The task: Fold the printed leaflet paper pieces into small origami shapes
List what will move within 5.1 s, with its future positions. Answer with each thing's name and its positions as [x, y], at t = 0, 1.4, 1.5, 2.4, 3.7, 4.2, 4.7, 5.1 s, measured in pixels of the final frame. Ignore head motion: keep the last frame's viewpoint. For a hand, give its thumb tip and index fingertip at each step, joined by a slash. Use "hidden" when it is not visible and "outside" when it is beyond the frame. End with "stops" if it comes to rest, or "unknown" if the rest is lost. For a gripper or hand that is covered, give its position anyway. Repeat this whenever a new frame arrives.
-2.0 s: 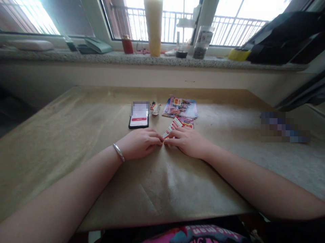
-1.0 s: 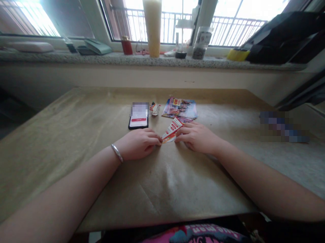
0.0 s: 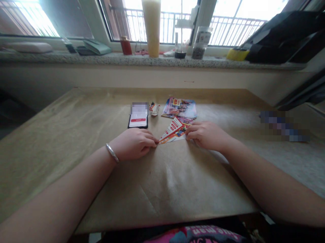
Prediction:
left hand: [150, 146]/[158, 150] [150, 146]/[156, 148] [151, 146]/[156, 148] [151, 148]/[160, 148] [152, 149]/[159, 151] [161, 148]/[167, 145] [159, 150]/[170, 139] [159, 149]/[170, 141]
right hand: [193, 138]/[188, 142] [198, 134]/[200, 138] [195, 133]/[196, 135] [185, 142]/[174, 142] [190, 131]/[189, 131] [183, 127]/[180, 125] [183, 132]/[179, 127] [186, 125]/[186, 136]

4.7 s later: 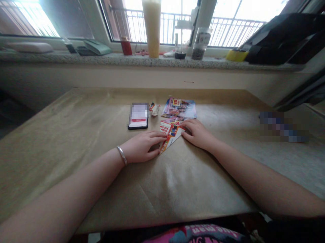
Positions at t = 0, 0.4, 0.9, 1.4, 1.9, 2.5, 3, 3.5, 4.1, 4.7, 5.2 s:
left hand: [159, 150]/[170, 140] [160, 149]/[170, 141] [161, 149]/[171, 144] [162, 148]/[173, 144] [159, 144]/[165, 141] [157, 140]/[164, 132] [157, 142]/[163, 136] [154, 145]/[163, 136] [152, 135]/[151, 138] [156, 136]/[149, 138] [151, 139]/[150, 138]
right hand: [183, 133]/[179, 128] [186, 126]/[186, 136] [181, 141]/[174, 130] [176, 136]/[172, 127] [177, 137]/[169, 129] [178, 138]/[169, 135] [180, 149]/[172, 143] [185, 141]/[178, 141] [188, 132]/[186, 136] [178, 136]/[180, 128] [186, 136]/[185, 133]

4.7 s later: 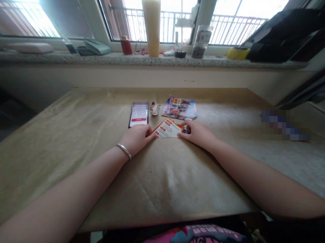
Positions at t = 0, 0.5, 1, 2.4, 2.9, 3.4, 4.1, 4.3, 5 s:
printed leaflet square for origami: [169, 130] [169, 130] [169, 131] [169, 138] [168, 133] [166, 132] [165, 130] stops
left hand: [156, 135]/[150, 137] [151, 138]/[150, 138] [145, 132]/[149, 133] [158, 144]/[166, 142] [161, 151]/[168, 141] [153, 147]/[167, 142] [158, 150]/[163, 145] [162, 153]/[159, 147] [160, 137]/[155, 143]
right hand: [179, 135]/[181, 127] [187, 135]/[185, 132] [187, 137]/[188, 137] [183, 134]/[181, 133] [183, 129]/[181, 130] [180, 141]/[178, 141] [179, 141]/[177, 145] [177, 142]/[175, 144] [177, 141]/[175, 142]

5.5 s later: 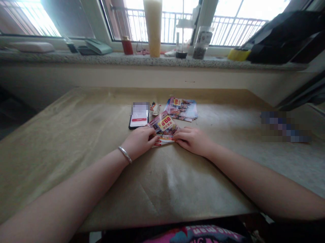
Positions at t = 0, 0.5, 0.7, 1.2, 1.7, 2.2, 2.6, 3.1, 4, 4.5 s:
left hand: [158, 136]/[154, 140] [156, 135]/[151, 138] [156, 134]/[152, 137] [157, 136]/[155, 140] [159, 143]/[159, 143] [160, 142]/[160, 142] [160, 143]/[159, 140] [162, 142]/[164, 138] [165, 146]/[167, 136] [166, 146]/[170, 137]
right hand: [177, 141]/[172, 141] [175, 141]/[170, 140] [175, 141]/[169, 139] [176, 141]/[170, 139] [176, 139]/[171, 137] [176, 137]/[170, 137] [176, 138]/[170, 137] [176, 138]/[170, 136] [179, 136]/[178, 137] [178, 136]/[177, 137]

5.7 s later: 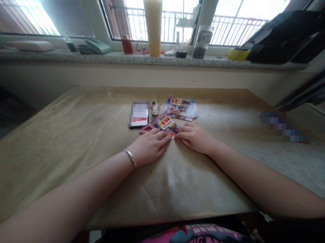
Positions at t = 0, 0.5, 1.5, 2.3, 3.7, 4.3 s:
left hand: [168, 147]/[173, 137] [167, 149]/[173, 137] [167, 149]/[172, 139] [166, 149]/[172, 139] [166, 146]/[171, 142] [158, 146]/[166, 146]
right hand: [179, 138]/[175, 139] [180, 141]/[173, 141] [191, 136]/[184, 139] [196, 135]/[190, 139] [184, 139]/[175, 140] [184, 139]/[176, 140]

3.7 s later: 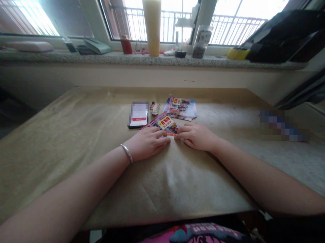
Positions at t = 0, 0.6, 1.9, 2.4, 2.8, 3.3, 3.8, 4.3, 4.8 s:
left hand: [165, 145]/[170, 141] [157, 145]/[165, 145] [149, 145]/[156, 151] [148, 145]/[155, 150] [151, 144]/[158, 145] [158, 144]/[167, 142] [154, 144]/[162, 145] [150, 143]/[158, 146] [149, 142]/[155, 146]
right hand: [183, 138]/[175, 140] [183, 138]/[175, 140] [185, 139]/[177, 140] [185, 139]/[179, 140] [183, 140]/[177, 140] [178, 142]/[169, 140] [186, 138]/[178, 140] [193, 135]/[188, 140] [197, 133]/[194, 139]

